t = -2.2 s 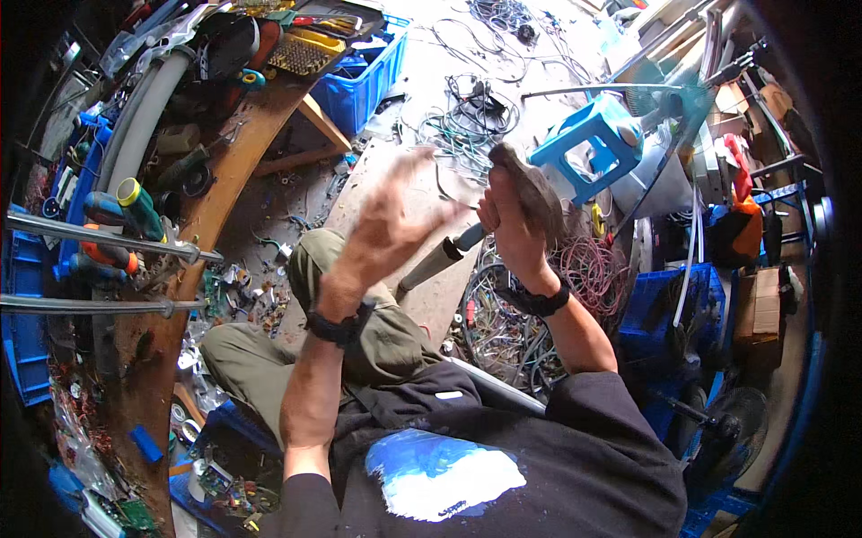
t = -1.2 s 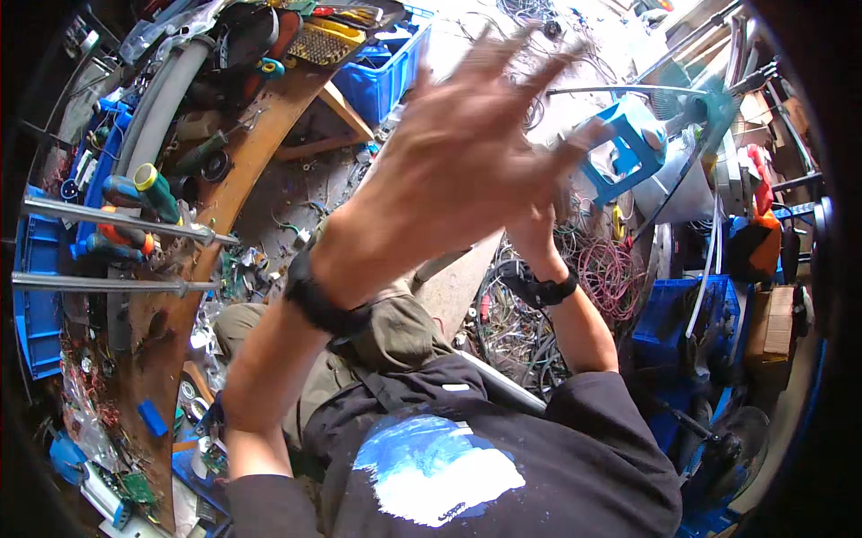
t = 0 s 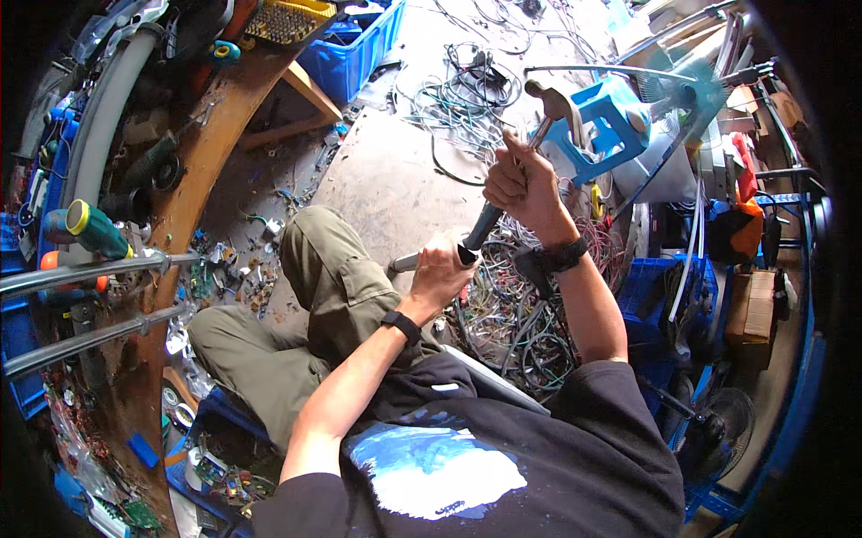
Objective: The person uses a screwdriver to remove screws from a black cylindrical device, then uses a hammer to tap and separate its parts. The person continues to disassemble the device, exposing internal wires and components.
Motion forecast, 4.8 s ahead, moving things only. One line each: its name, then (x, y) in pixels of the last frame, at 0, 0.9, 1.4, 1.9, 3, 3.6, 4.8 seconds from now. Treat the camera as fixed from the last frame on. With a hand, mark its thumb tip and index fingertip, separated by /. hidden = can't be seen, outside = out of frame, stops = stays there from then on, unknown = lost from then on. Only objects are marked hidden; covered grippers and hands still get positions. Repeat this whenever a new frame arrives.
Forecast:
claw hammer: (523, 159) (550, 178) (575, 209) (524, 238) (542, 216) (464, 205) (524, 176)
long black and white lamp tube: (434, 260) (438, 241) (436, 229) (406, 214) (320, 316) (284, 410) (86, 183)
black cylindrical lamp handle: (395, 268) hidden hidden hidden (562, 239) (603, 229) (564, 127)
left hand: (480, 254)/(462, 232) (454, 244)/(451, 218) (457, 239)/(436, 209) (430, 215)/(414, 186) (94, 410)/(155, 364) (260, 451)/(202, 284) unknown
right hand: (517, 131)/(526, 177) (544, 145)/(540, 186) (558, 216)/(547, 200) (503, 253)/(511, 266) (539, 217)/(522, 216) (463, 242)/(473, 247) (508, 207)/(509, 214)

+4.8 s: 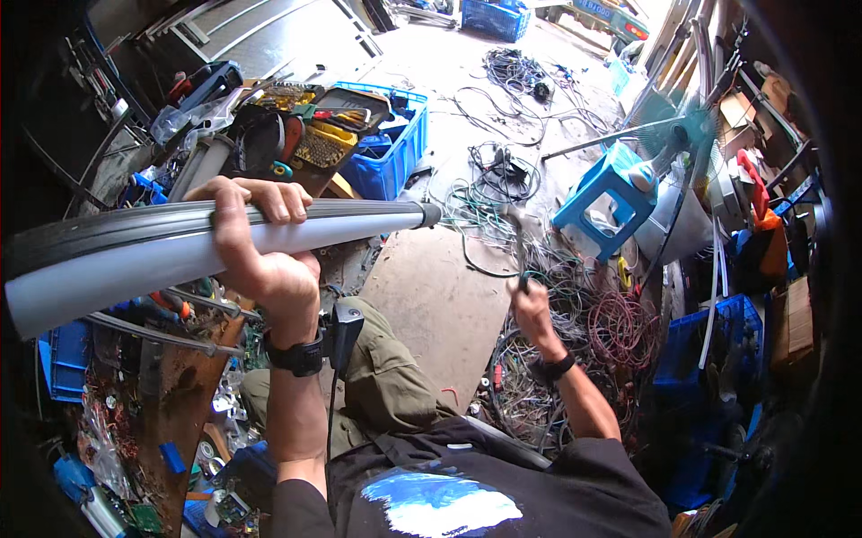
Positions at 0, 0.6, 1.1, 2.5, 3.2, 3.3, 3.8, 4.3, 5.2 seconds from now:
claw hammer: (521, 258) (499, 280) (478, 256) (498, 242) (595, 200) (705, 243) (565, 263) (615, 219) (763, 294)
long black and white lamp tube: (236, 235) (228, 251) (236, 253) (275, 372) (257, 312) (266, 297) (276, 245) (289, 273) (298, 259)
black cylindrical lamp handle: (431, 214) (422, 223) (422, 233) (452, 296) (458, 262) (465, 244) (471, 179) (496, 226) (502, 203)
left hand: (219, 184)/(234, 186) (245, 194)/(243, 189) (253, 208)/(277, 205) (127, 412)/(142, 408) (157, 335)/(167, 330) (166, 314)/(176, 308) (169, 274)/(174, 266) (164, 311)/(172, 296) (168, 301)/(175, 283)
right hand: (510, 286)/(512, 293) (487, 302)/(496, 312) (484, 263)/(490, 280) (470, 302)/(460, 267) (582, 245)/(583, 240) (703, 225)/(698, 224) (551, 287)/(551, 304) (588, 250)/(594, 241) (732, 258)/(717, 270)

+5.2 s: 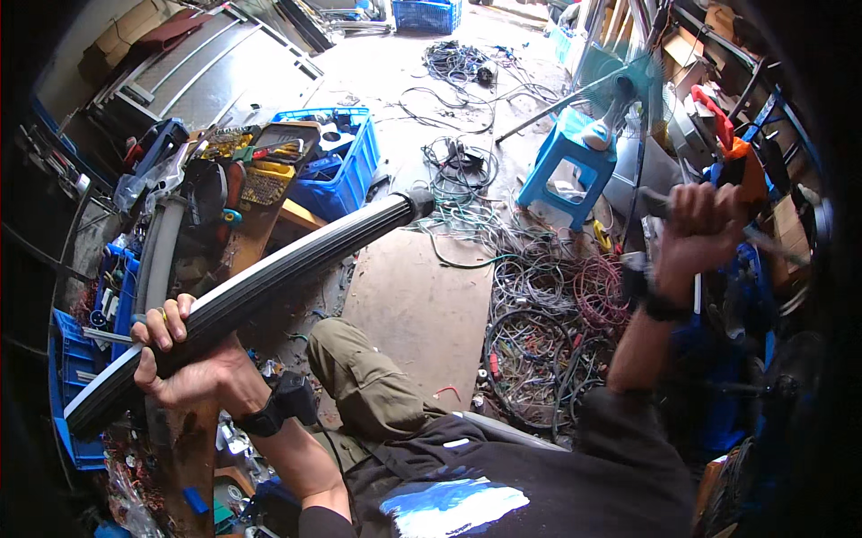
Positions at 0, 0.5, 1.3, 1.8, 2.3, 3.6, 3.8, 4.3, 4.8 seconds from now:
claw hammer: (734, 226) (514, 228) (465, 249) (324, 230) (234, 227) hidden hidden hidden hidden
long black and white lamp tube: (242, 299) (227, 305) (199, 368) (204, 467) (245, 525) (254, 533) outside (288, 537) (325, 537)
black cylindrical lamp handle: (419, 203) (397, 206) (350, 235) (258, 340) (258, 415) (282, 452) (304, 463) (319, 468) (361, 469)
left hand: (144, 354)/(148, 339) (129, 376)/(137, 367) (121, 451)/(126, 441) outside outside outside outside outside outside
right hand: (689, 196)/(674, 213) (505, 246)/(509, 261) (454, 269)/(468, 289) (343, 242)/(360, 236) (257, 230)/(258, 215) (301, 461)/(264, 443) (314, 471)/(282, 458) (323, 475)/(286, 465) (361, 477)/(326, 463)

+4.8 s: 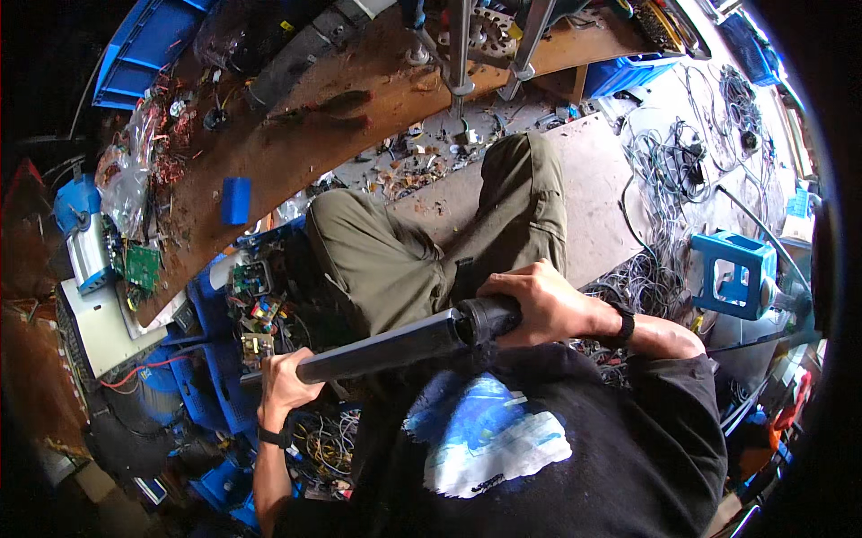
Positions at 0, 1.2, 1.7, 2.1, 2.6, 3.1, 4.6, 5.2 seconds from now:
long black and white lamp tube: (370, 354) (419, 291) (409, 314) (411, 294) (425, 337) (449, 356) (552, 397) (558, 416)
black cylindrical lamp handle: (490, 317) (524, 220) (525, 268) (529, 230) (533, 286) (566, 358) (590, 494) (590, 482)
left hand: (326, 370)/(313, 366) (354, 357)/(342, 340) (336, 357)/(331, 340) (337, 356)/(327, 337) (361, 375)/(351, 363) (361, 359)/(358, 344) (516, 339)/(535, 333) (512, 356)/(528, 351)
right hand: (504, 336)/(482, 290) (533, 229)/(535, 198) (536, 289)/(539, 259) (540, 237)/(540, 205) (546, 294)/(531, 266) (573, 372)/(575, 341) (591, 483)/(595, 484) (599, 478)/(592, 472)

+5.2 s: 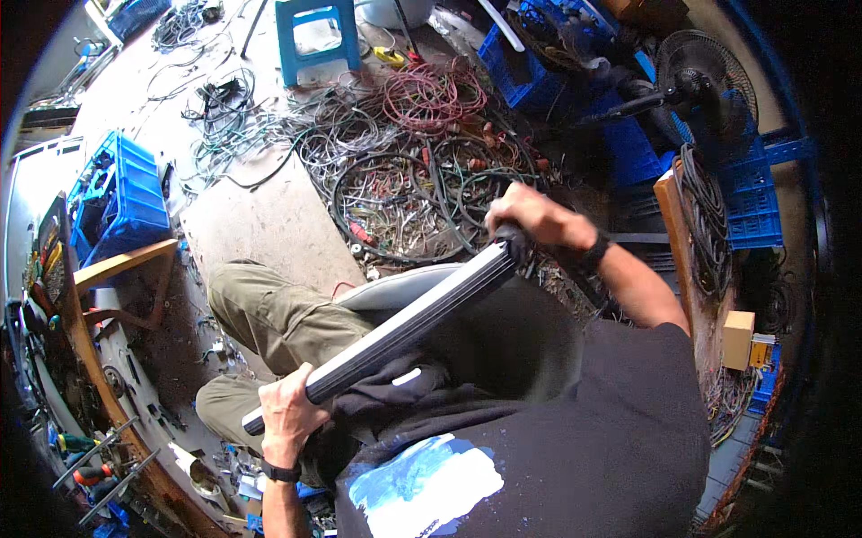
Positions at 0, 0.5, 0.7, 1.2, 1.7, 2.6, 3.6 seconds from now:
long black and white lamp tube: (384, 339) (392, 341) (381, 341) (275, 430) (281, 521) (270, 521) (271, 511)
black cylindrical lamp handle: (512, 238) (502, 237) (498, 232) (243, 358) (236, 508) (264, 481) (256, 481)
left hand: (324, 394)/(310, 386) (334, 393)/(321, 379) (320, 403)/(305, 390) (292, 485)/(268, 480) (278, 525)/(266, 526) (270, 501)/(251, 513) (271, 494)/(254, 503)
right hand: (505, 226)/(504, 229) (489, 200)/(486, 244) (480, 184)/(477, 224) (189, 322)/(226, 343) (201, 506)/(227, 496) (257, 483)/(258, 493) (240, 491)/(258, 492)

